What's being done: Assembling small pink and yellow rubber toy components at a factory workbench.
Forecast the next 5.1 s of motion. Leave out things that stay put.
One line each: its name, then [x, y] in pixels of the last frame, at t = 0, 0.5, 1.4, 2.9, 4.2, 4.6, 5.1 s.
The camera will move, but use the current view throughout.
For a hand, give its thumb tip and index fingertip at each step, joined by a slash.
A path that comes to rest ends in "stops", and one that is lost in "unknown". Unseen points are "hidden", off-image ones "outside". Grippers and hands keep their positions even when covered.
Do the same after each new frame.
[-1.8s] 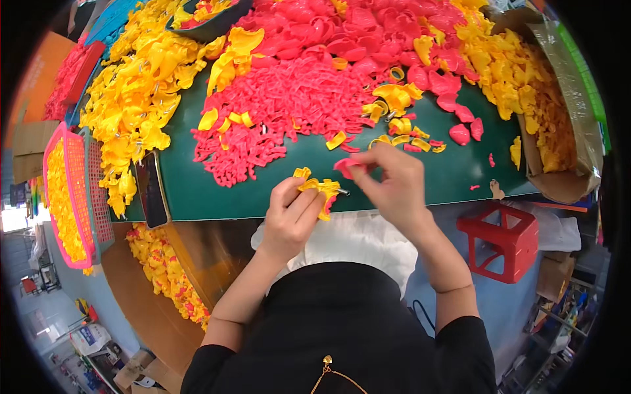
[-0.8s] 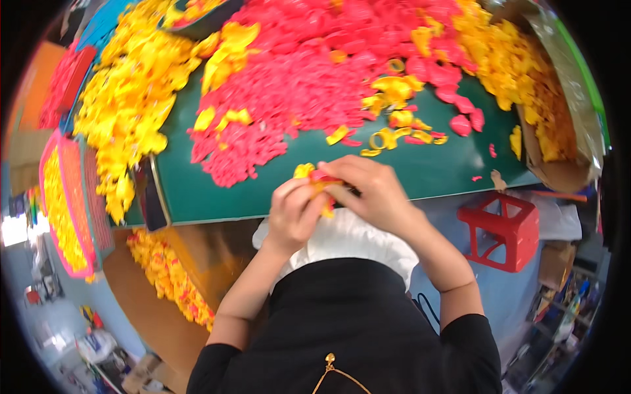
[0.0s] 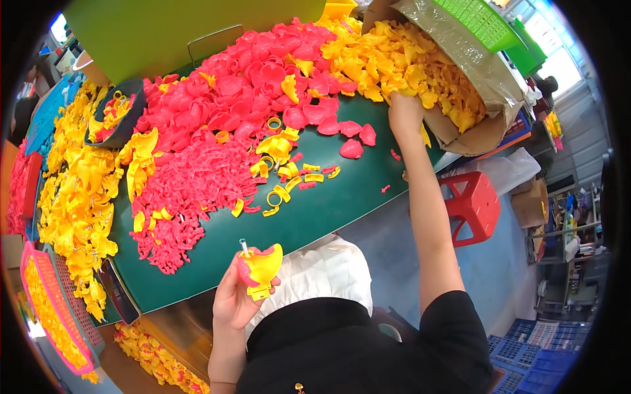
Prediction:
yellow toy half-shell with metal pin: [262, 269] [258, 257] [249, 262] [242, 271] [255, 246] [249, 269] [157, 373]
pink oval belly piece: [245, 270] [252, 273] hidden [235, 260] [260, 235] [261, 256] hidden
yellow toy half-shell: hidden [327, 166] [265, 255] [238, 251] [254, 237] [247, 256] hidden
left hand: [226, 266]/[252, 249] [233, 274]/[254, 234] [264, 286]/[241, 232] [246, 283]/[228, 244] [268, 257]/[248, 231] [267, 278]/[241, 243] [162, 373]/[147, 369]
right hand: [390, 106]/[393, 95] [348, 165]/[337, 155] [266, 276]/[257, 239] [287, 218]/[278, 191] [278, 253]/[266, 223] [262, 284]/[241, 249] [212, 251]/[202, 239]

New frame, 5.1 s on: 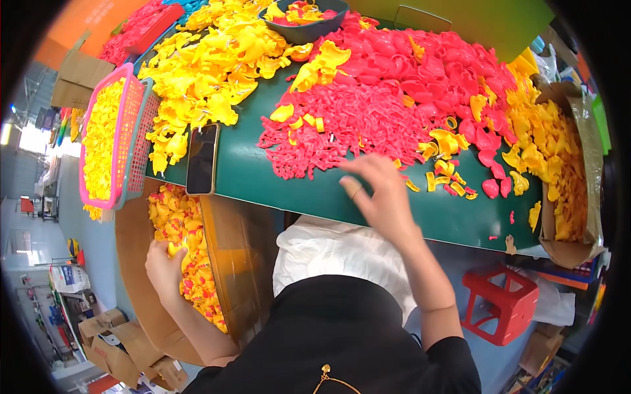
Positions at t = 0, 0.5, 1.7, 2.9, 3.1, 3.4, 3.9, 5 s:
yellow toy half-shell with metal pin: hidden hidden [374, 200] [354, 201] [357, 202] [363, 206] [363, 196] [364, 208]
small pink toy insert: hidden hidden [380, 194] [363, 207] [368, 213] [370, 219] [376, 213] hidden
pink oval belly piece: hidden hidden hidden hidden [476, 142] [410, 179] [368, 189] [363, 194]
left hand: [179, 252]/[167, 239] [230, 119]/[224, 112] [363, 218]/[371, 211] [351, 219]/[354, 207] [351, 220]/[359, 207] [352, 222]/[363, 210] [357, 220]/[369, 205] [363, 220]/[369, 209]
right hand: [345, 184]/[345, 168] [367, 145]/[369, 139] [388, 203]/[390, 196] [485, 137]/[488, 124] [472, 146]/[469, 130] [404, 177]/[407, 171] [376, 187]/[379, 179] [374, 195]/[369, 184]

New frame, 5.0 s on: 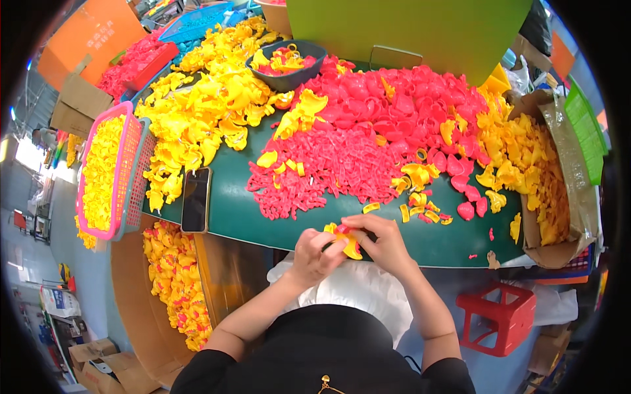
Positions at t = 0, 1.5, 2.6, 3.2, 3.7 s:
yellow toy half-shell with metal pin: [345, 242] [355, 238] [338, 240] [335, 241] [317, 250]
small pink toy insert: hidden [361, 225] [345, 232] [340, 233] hidden
pink oval belly piece: [343, 230] [340, 235] [345, 256] [333, 248] [322, 241]
yellow toy half-shell: hidden [530, 188] [359, 237] [350, 240] [327, 233]
left hand: [346, 254]/[349, 242] [334, 223]/[348, 211] [342, 259]/[340, 213] [338, 257]/[337, 213] [321, 261]/[310, 213]
right hand: [353, 230]/[348, 220] [539, 190]/[540, 175] [349, 254]/[359, 221] [340, 258]/[348, 226] [325, 260]/[330, 228]

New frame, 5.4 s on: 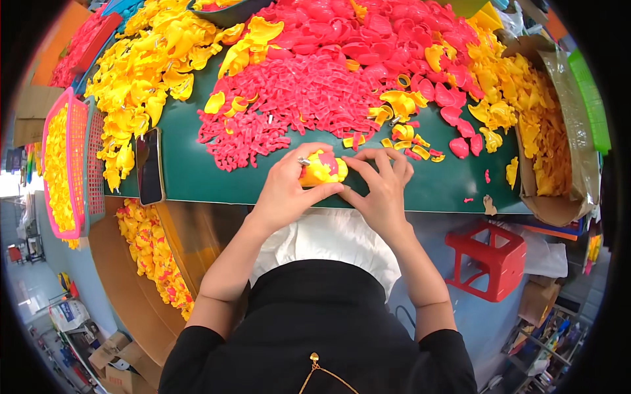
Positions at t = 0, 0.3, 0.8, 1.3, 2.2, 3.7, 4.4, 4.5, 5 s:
yellow toy half-shell with metal pin: [320, 174] [306, 165] [334, 167] [332, 196] hidden hidden hidden hidden hidden
pink oval belly piece: [328, 162] [315, 153] [331, 171] [347, 189] hidden hidden hidden hidden hidden
yellow toy half-shell: [325, 156] [319, 148] [337, 156] [334, 184] hidden hidden hidden hidden hidden
left hand: [337, 190]/[326, 153] [327, 174]/[315, 142] [338, 183]/[331, 150] [338, 211]/[325, 160] [145, 217]/[140, 226] [309, 186]/[318, 177] [324, 191]/[327, 184] [324, 192]/[328, 184] [324, 201]/[328, 191]
right hand: [342, 188]/[348, 161] [333, 181]/[340, 162] [340, 184]/[346, 155] [330, 219]/[330, 163] [262, 214]/[252, 190] [360, 152]/[359, 144] [358, 151]/[360, 144] [357, 152]/[358, 145] [366, 192]/[366, 183]

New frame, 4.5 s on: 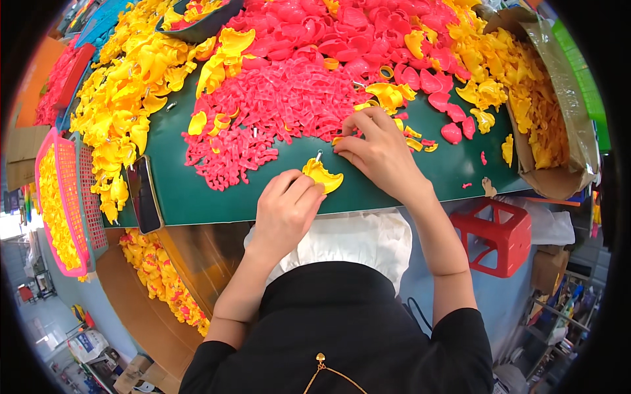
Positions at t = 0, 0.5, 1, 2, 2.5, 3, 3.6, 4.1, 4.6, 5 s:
yellow toy half-shell with metal pin: [322, 175] [325, 183] [321, 184] [303, 191] [300, 186] [321, 185] [320, 186] [323, 185] [347, 235] [356, 213]
small pink toy insert: hidden [357, 184] [332, 176] [314, 194] [306, 203] [334, 201] [335, 206] [337, 202] [368, 232] [367, 194]
pink oval belly piece: hidden hidden hidden hidden hidden [345, 165] [331, 179] [331, 180] [339, 218] [334, 209]
left hand: [318, 199]/[320, 190] [320, 207]/[321, 198] [318, 208]/[322, 197] [307, 203]/[299, 192] [296, 205]/[298, 196] [317, 209]/[325, 197] [322, 210]/[327, 201] [322, 212]/[328, 201] [312, 187]/[355, 199] [322, 198]/[355, 182]
right hand: [346, 153]/[345, 146] [360, 192]/[358, 184] [339, 182]/[340, 177] [366, 82]/[354, 70] [362, 64]/[358, 56] [350, 162]/[347, 152] [334, 179]/[337, 170] [344, 194]/[335, 171] [355, 218]/[338, 207] [475, 101]/[470, 93]

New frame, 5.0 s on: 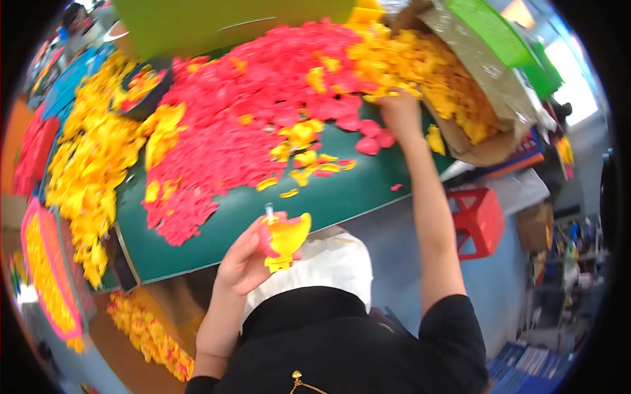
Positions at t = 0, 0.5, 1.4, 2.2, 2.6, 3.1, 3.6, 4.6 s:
yellow toy half-shell with metal pin: [286, 238] [239, 231] [254, 233] [257, 236] [257, 246] [254, 240] [264, 244] [243, 242]
small pink toy insert: [291, 221] [280, 223] [258, 226] hidden hidden hidden hidden hidden
pink oval belly piece: [266, 239] [232, 246] [268, 250] [258, 228] [256, 238] [253, 232] [263, 235] [239, 230]
yellow toy half-shell: hidden [290, 212] [271, 226] [258, 215] [257, 224] [255, 221] [263, 223] [244, 221]
left hand: [251, 232]/[281, 213] [210, 248]/[231, 211] [265, 256]/[246, 201] [245, 240]/[240, 204] [272, 262]/[248, 217] [258, 240]/[244, 211] [272, 262]/[252, 214] [260, 251]/[237, 213]
right hand: [388, 106]/[382, 100] [291, 230]/[286, 196] [270, 248]/[264, 209] [265, 248]/[262, 207] [267, 251]/[263, 220] [264, 250]/[268, 219] [273, 252]/[272, 210] [297, 197]/[299, 184]

